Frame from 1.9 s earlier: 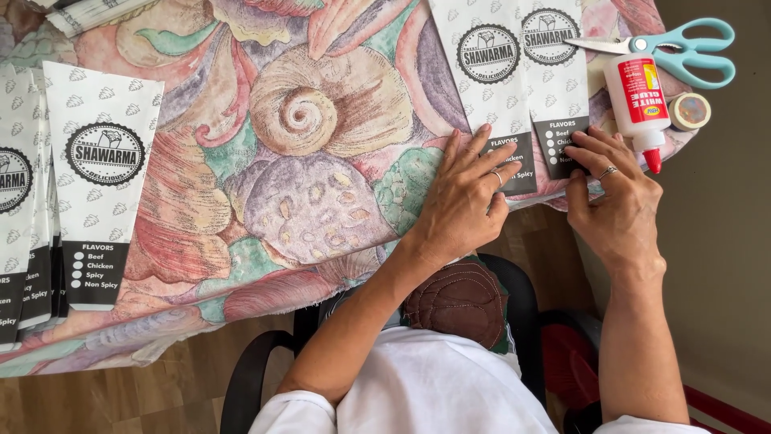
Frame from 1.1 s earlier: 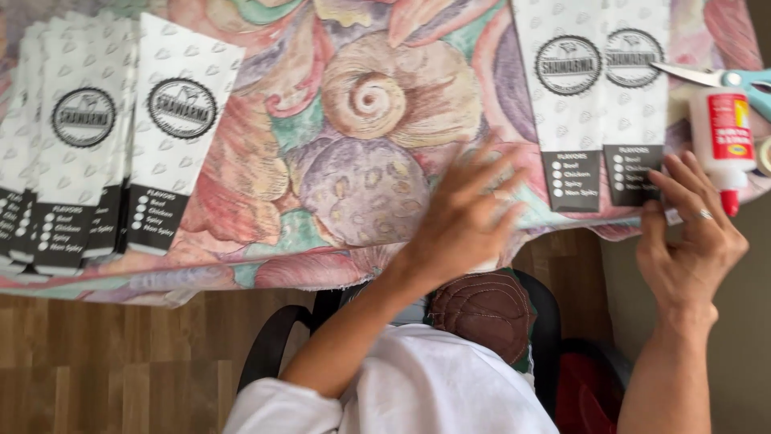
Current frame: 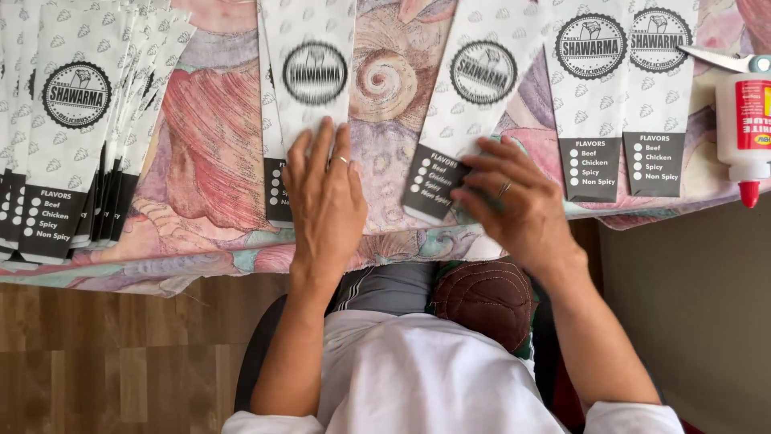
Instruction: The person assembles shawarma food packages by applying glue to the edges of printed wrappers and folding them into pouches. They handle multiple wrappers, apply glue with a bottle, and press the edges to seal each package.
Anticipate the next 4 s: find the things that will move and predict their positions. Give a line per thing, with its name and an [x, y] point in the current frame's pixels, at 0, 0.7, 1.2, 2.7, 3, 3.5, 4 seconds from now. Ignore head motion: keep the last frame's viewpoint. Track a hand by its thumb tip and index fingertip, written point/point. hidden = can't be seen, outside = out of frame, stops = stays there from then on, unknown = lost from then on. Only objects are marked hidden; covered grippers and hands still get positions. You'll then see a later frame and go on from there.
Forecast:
shawarma paper wrapper: [471, 105] [453, 100] [452, 96] [527, 86] stops
shawarma paper wrapper: [316, 108] [317, 101] [317, 101] [317, 101] [317, 102] [458, 92] [467, 94]
left hand: [354, 166]/[342, 125] [453, 225]/[454, 217] [457, 205]/[455, 208] [520, 205]/[530, 174] [343, 194]/[358, 148] [486, 187]/[478, 154] [486, 198]/[478, 184]
right hand: [451, 195]/[460, 179] [472, 230]/[478, 213] [474, 212]/[482, 215] [594, 190]/[594, 174] [525, 202]/[522, 182] [516, 200]/[514, 183] [522, 205]/[514, 188]

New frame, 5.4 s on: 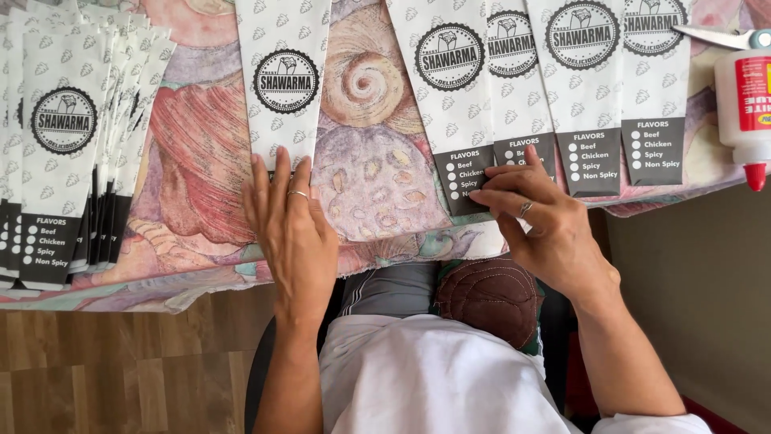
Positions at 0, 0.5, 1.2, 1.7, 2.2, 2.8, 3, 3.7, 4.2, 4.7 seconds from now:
shawarma paper wrapper: [284, 116] [397, 98] stops
shawarma paper wrapper: [59, 156] [59, 156] [59, 156] [59, 156] [59, 156] [80, 158] [279, 154] [340, 113] [335, 113] [328, 116]
left hand: [305, 201]/[305, 159] [405, 201]/[424, 156] [417, 223]/[410, 214] [411, 214]/[411, 212] [381, 214]/[407, 207] [133, 178]/[69, 172] [307, 186]/[254, 158] [374, 149]/[329, 126] [353, 216]/[342, 205] [355, 236]/[352, 225]
right hand: [496, 203]/[474, 197] [500, 209]/[471, 198] [441, 226]/[438, 211] [431, 215]/[433, 217] [436, 210]/[430, 211] [440, 237]/[425, 192] [437, 242]/[419, 193] [437, 241]/[419, 195] [428, 240]/[422, 204] [370, 233]/[372, 227]

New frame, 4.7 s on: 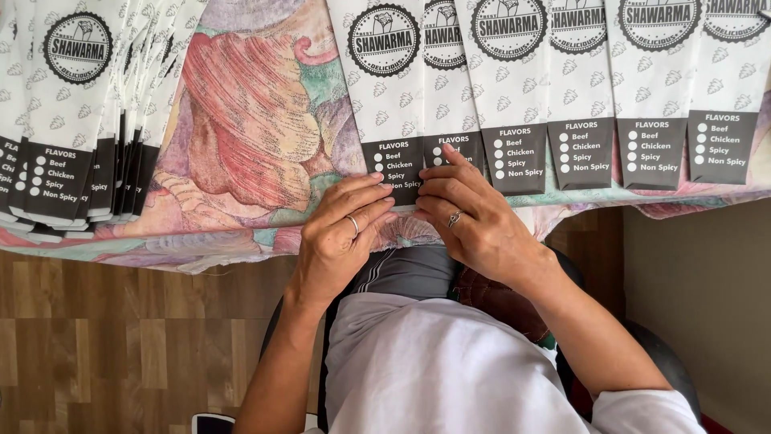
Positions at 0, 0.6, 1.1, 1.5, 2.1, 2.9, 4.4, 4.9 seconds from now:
shawarma paper wrapper: [70, 86] [70, 86] [70, 86] [129, 86] [343, 84] [320, 88] [323, 91] [326, 90]
left hand: [395, 212]/[394, 200] [394, 193]/[395, 188] [294, 179]/[302, 184] [122, 150]/[110, 142] [336, 175]/[316, 151] [341, 209]/[325, 189] [332, 201]/[327, 192] [105, 149]/[40, 128]
right hand: [414, 210]/[417, 203] [399, 198]/[416, 192] [426, 194]/[415, 196] [423, 193]/[412, 193] [431, 199]/[404, 189] [369, 214]/[359, 198] [364, 197]/[357, 201] [369, 197]/[355, 198]

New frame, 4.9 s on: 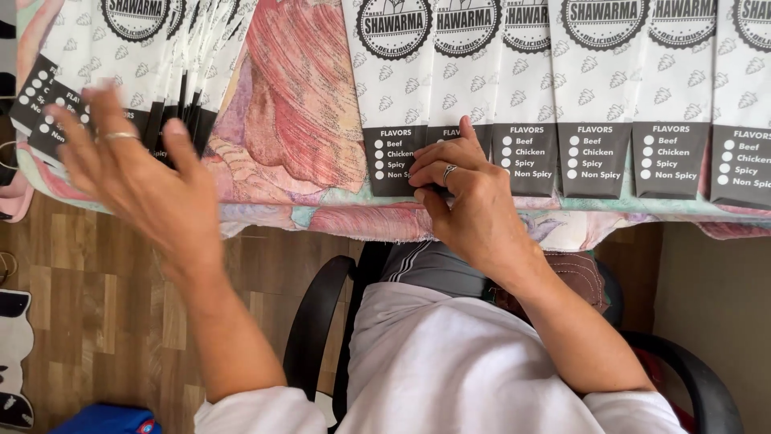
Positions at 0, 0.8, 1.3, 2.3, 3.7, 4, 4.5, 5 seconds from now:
shawarma paper wrapper: [125, 54] [317, 60] [342, 69] [335, 73] [338, 75] [339, 73] [342, 67] [342, 67]
shawarma paper wrapper: hidden [139, 55] [139, 55] [139, 55] [139, 55] [139, 55] [135, 43] [120, 40]
stack of shawarma wrappers: [135, 66] [135, 66] [135, 66] [135, 66] [135, 66] [135, 66] [140, 59] [151, 55]
left hand: [171, 112]/[111, 84] [324, 160]/[323, 128] [354, 157]/[347, 131] [328, 187]/[327, 189] [324, 190]/[328, 174] [307, 187]/[331, 174] [240, 106]/[104, 6] [195, 64]/[98, 13]
right hand: [426, 186]/[413, 185] [427, 187]/[412, 187] [432, 195]/[397, 178] [350, 186]/[358, 199] [351, 182]/[351, 185] [375, 181]/[353, 188] stops

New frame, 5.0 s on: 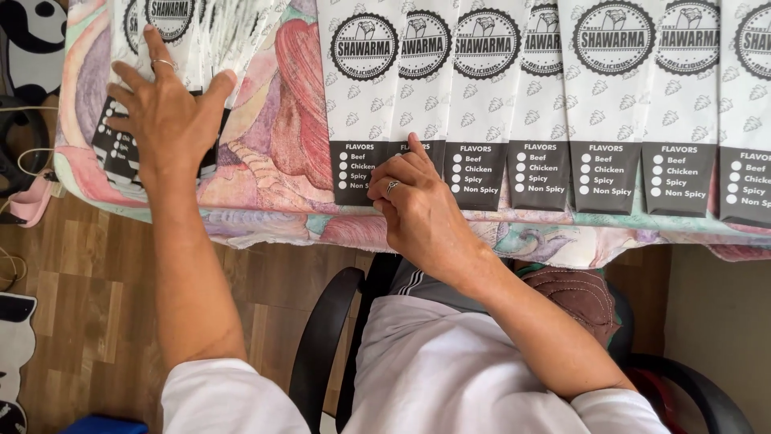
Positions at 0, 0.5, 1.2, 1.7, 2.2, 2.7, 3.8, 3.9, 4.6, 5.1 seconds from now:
shawarma paper wrapper: [164, 54] [179, 64] [315, 109] [309, 81] [302, 86] [307, 86] [314, 83] stops
stack of shawarma wrappers: [181, 70] [169, 82] [169, 82] [169, 82] [169, 82] [169, 82] [169, 82] [169, 82] hidden hidden
left hand: [229, 77]/[145, 30] [178, 72]/[193, 90] [317, 113]/[300, 71] [277, 151]/[269, 170] [297, 206]/[295, 196] [296, 191]/[292, 187] [408, 193]/[407, 191] [560, 186]/[569, 175] outside outside
right hand: [393, 191]/[373, 198] [389, 192]/[372, 199] [391, 201]/[351, 186] [382, 201]/[352, 192] [309, 204]/[318, 203] [316, 193]/[323, 194] outside outside outside outside

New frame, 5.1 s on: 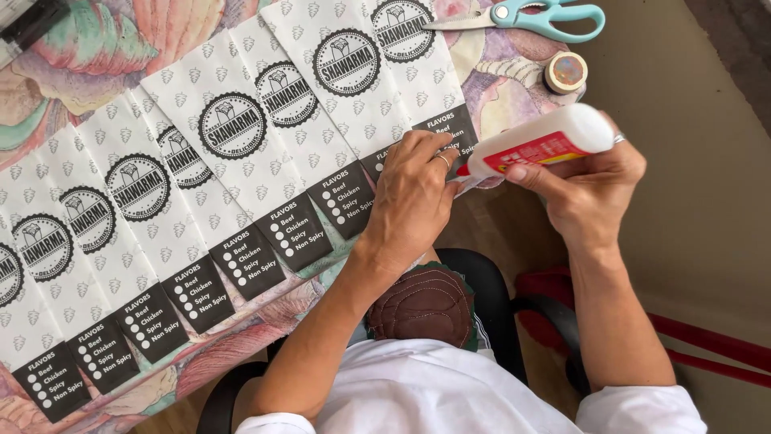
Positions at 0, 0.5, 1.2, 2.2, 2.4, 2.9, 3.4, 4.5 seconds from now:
white glue bottle with red cap: [538, 145] [526, 154] [559, 147] [541, 151] [545, 150] [549, 159] [473, 188] [474, 189]
left hand: [461, 182]/[453, 147] [458, 189]/[454, 147] [472, 188]/[454, 154] [429, 164]/[450, 149] [434, 167]/[451, 151] [418, 199]/[413, 183] [409, 222]/[411, 189] [391, 196]/[412, 178]
right hand: [508, 166]/[549, 140] [496, 176]/[539, 161] [530, 160]/[563, 147] [513, 165]/[540, 154] [516, 164]/[547, 149] [523, 175]/[555, 165] [455, 209]/[485, 178] [452, 207]/[492, 190]

